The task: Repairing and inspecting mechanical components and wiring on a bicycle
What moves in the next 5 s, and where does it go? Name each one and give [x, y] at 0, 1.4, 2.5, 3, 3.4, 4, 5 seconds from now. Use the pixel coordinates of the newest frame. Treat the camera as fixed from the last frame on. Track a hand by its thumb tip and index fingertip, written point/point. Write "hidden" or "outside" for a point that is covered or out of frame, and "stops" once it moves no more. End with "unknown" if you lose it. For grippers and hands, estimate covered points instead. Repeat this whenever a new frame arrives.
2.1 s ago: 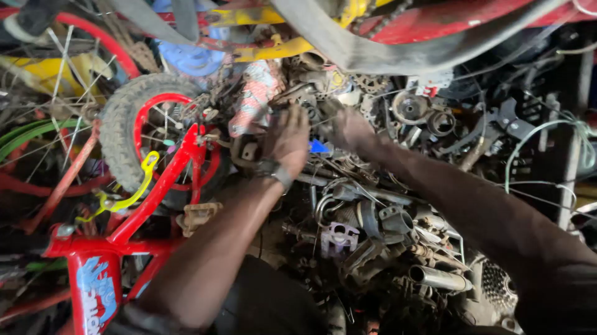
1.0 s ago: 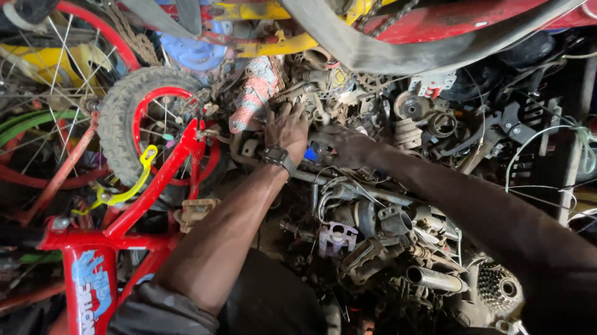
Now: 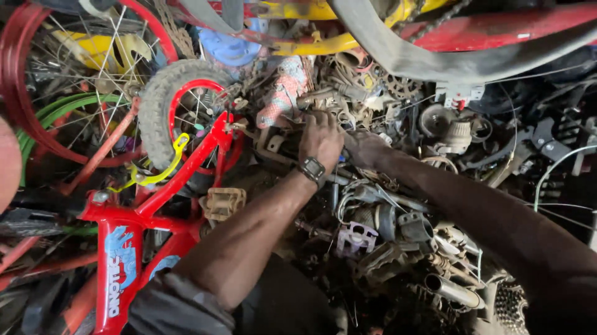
thin steel cable: hidden hidden hidden hidden hidden [478, 98] [516, 82]
left hand: [338, 134]/[332, 125] [321, 136]/[316, 127] [330, 134]/[331, 127] [336, 154]/[331, 158] [333, 155]/[328, 165] [327, 158]/[327, 172] [359, 162]/[368, 141]
right hand: [344, 160]/[340, 142] [392, 156]/[388, 140] [409, 152]/[411, 142] [407, 166]/[412, 162] [348, 148]/[337, 138] [341, 139]/[343, 139] [430, 120]/[434, 66]

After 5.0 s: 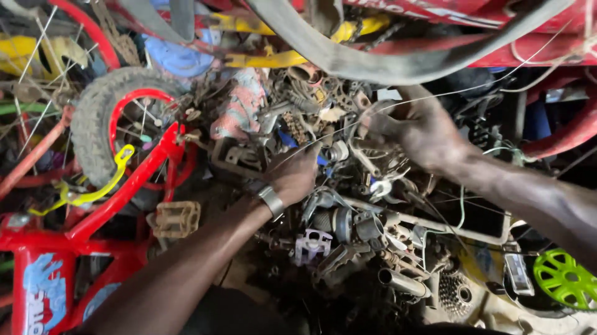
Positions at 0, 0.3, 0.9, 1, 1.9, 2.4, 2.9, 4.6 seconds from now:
L-shaped socket wrench: hidden [339, 151] [337, 148] [333, 148] [356, 135] [357, 137] [302, 209] hidden
toothed sprocket ring: hidden [382, 170] [394, 166] [395, 165] [404, 158] [407, 157] [392, 160] hidden
thin steel cable: [438, 96] [441, 108] [371, 157] hidden hidden hidden [467, 118] [397, 115]
left hand: [315, 171]/[322, 151] [340, 169]/[339, 159] [319, 152]/[317, 154] [315, 151]/[313, 155] [310, 122]/[308, 149] [312, 121]/[311, 149] [274, 186]/[249, 214] [266, 235]/[260, 236]
right hand: [374, 128]/[375, 81] [391, 100]/[389, 86] [406, 142]/[387, 112] [398, 141]/[383, 116] [390, 136]/[378, 133] [388, 135]/[378, 137] [384, 149]/[371, 147] [308, 155]/[292, 153]

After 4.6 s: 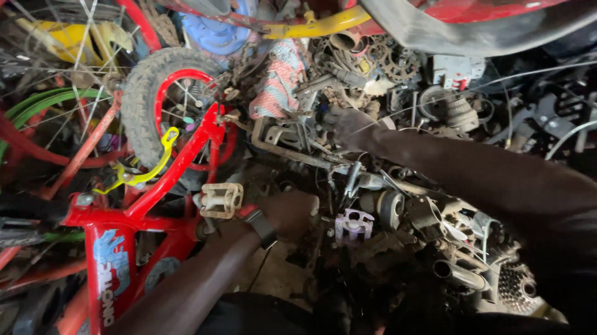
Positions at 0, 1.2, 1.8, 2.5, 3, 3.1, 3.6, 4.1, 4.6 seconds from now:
curved blue bracket: hidden [377, 121] [421, 80] stops
left hand: [310, 223]/[304, 223] [299, 160]/[295, 151] [294, 162]/[294, 166] [295, 166]/[293, 166] [292, 162]/[292, 164] [292, 164]/[292, 163] [298, 163]/[296, 165] [302, 154]/[301, 159] [303, 158]/[302, 159]
right hand: [354, 137]/[337, 135] [383, 121]/[382, 120] [317, 130]/[319, 115] [336, 147]/[345, 130] [362, 143]/[371, 147] [383, 139]/[393, 137] [342, 138]/[335, 126] [327, 129]/[333, 132] [356, 144]/[367, 140]

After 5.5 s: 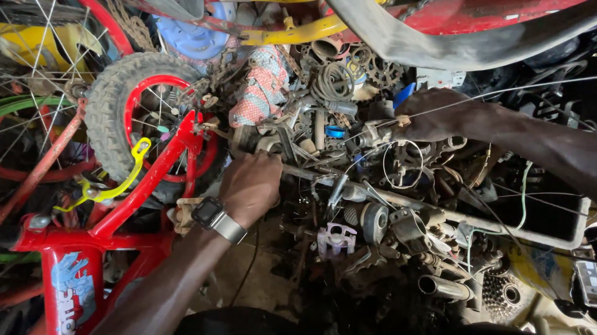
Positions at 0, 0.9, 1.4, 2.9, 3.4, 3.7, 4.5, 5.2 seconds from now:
silver crank arm: hidden hidden hidden [207, 142] [284, 158] [305, 138] [353, 141] [390, 134]
dark metal crank arm: hidden hidden hidden [372, 90] [323, 88] [335, 85] [368, 105] [392, 105]
left hand: [274, 176]/[275, 173] [280, 173]/[281, 175] [263, 169]/[268, 175] [222, 81]/[226, 98] [277, 68]/[322, 113] [253, 60]/[318, 80] [292, 123]/[291, 120] [316, 107]/[304, 104]
right hand: [393, 134]/[403, 124] [366, 134]/[364, 127] [292, 160]/[290, 146] [404, 127]/[380, 90] [343, 114]/[329, 80] [345, 117]/[344, 95] [382, 135]/[371, 117] [402, 139]/[392, 118]

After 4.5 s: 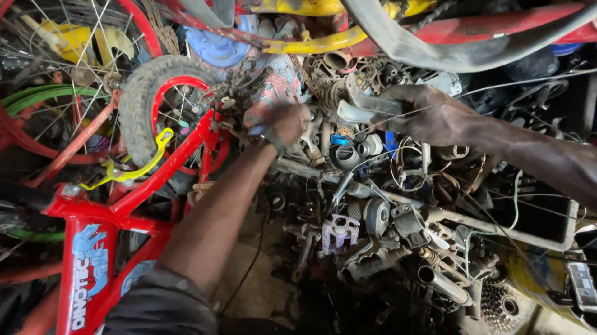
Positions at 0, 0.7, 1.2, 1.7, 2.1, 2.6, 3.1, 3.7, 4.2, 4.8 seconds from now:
rear derailleur: hidden hidden hidden [301, 141] [287, 123] [294, 82] [291, 76] [318, 80] [318, 80] [322, 89]
silver crank arm: [362, 115] [386, 114] [386, 124] [396, 117] [432, 143] [429, 166] [572, 251] stops
dark metal crank arm: [373, 101] [392, 103] [393, 113] [435, 93] hidden hidden hidden [456, 169] stops
left hand: [302, 127]/[301, 125] [324, 115]/[313, 112] [279, 140]/[277, 132] [288, 128]/[289, 130] [288, 108]/[290, 98] [267, 92]/[269, 82] [270, 79]/[276, 80] [304, 91]/[320, 94] [300, 80]/[326, 87] [297, 82]/[328, 104]
right hand: [384, 130]/[375, 115] [402, 133]/[393, 116] [407, 141]/[398, 126] [421, 128]/[426, 123] [419, 150]/[406, 124] [409, 166]/[392, 127] [381, 135]/[383, 113] [387, 253]/[346, 284] [271, 230]/[263, 232] [388, 150]/[384, 92]

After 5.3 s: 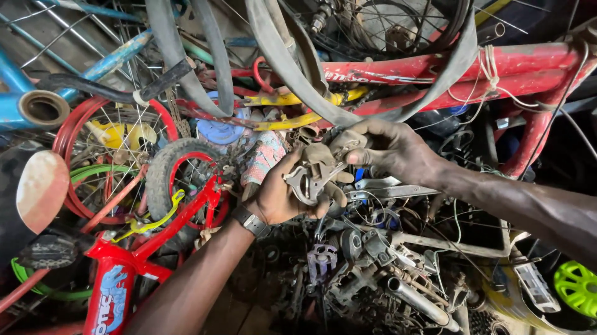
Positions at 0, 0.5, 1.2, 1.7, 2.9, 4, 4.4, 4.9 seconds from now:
rear derailleur: [320, 167] [322, 165] [327, 162] [345, 151] [355, 153] [359, 154] [349, 158] [355, 161]
left hand: [299, 145]/[342, 171] [299, 144]/[343, 169] [307, 150]/[343, 162] [356, 179]/[342, 149] [338, 170]/[325, 133] [347, 180]/[328, 148] [344, 180]/[328, 154] [338, 180]/[322, 145]
right hand: [344, 156]/[343, 137] [347, 152]/[344, 136] [354, 157]/[350, 130] [366, 165]/[355, 112] [409, 171]/[372, 131] [397, 144]/[370, 122] [379, 155]/[367, 127] [377, 137]/[364, 122]

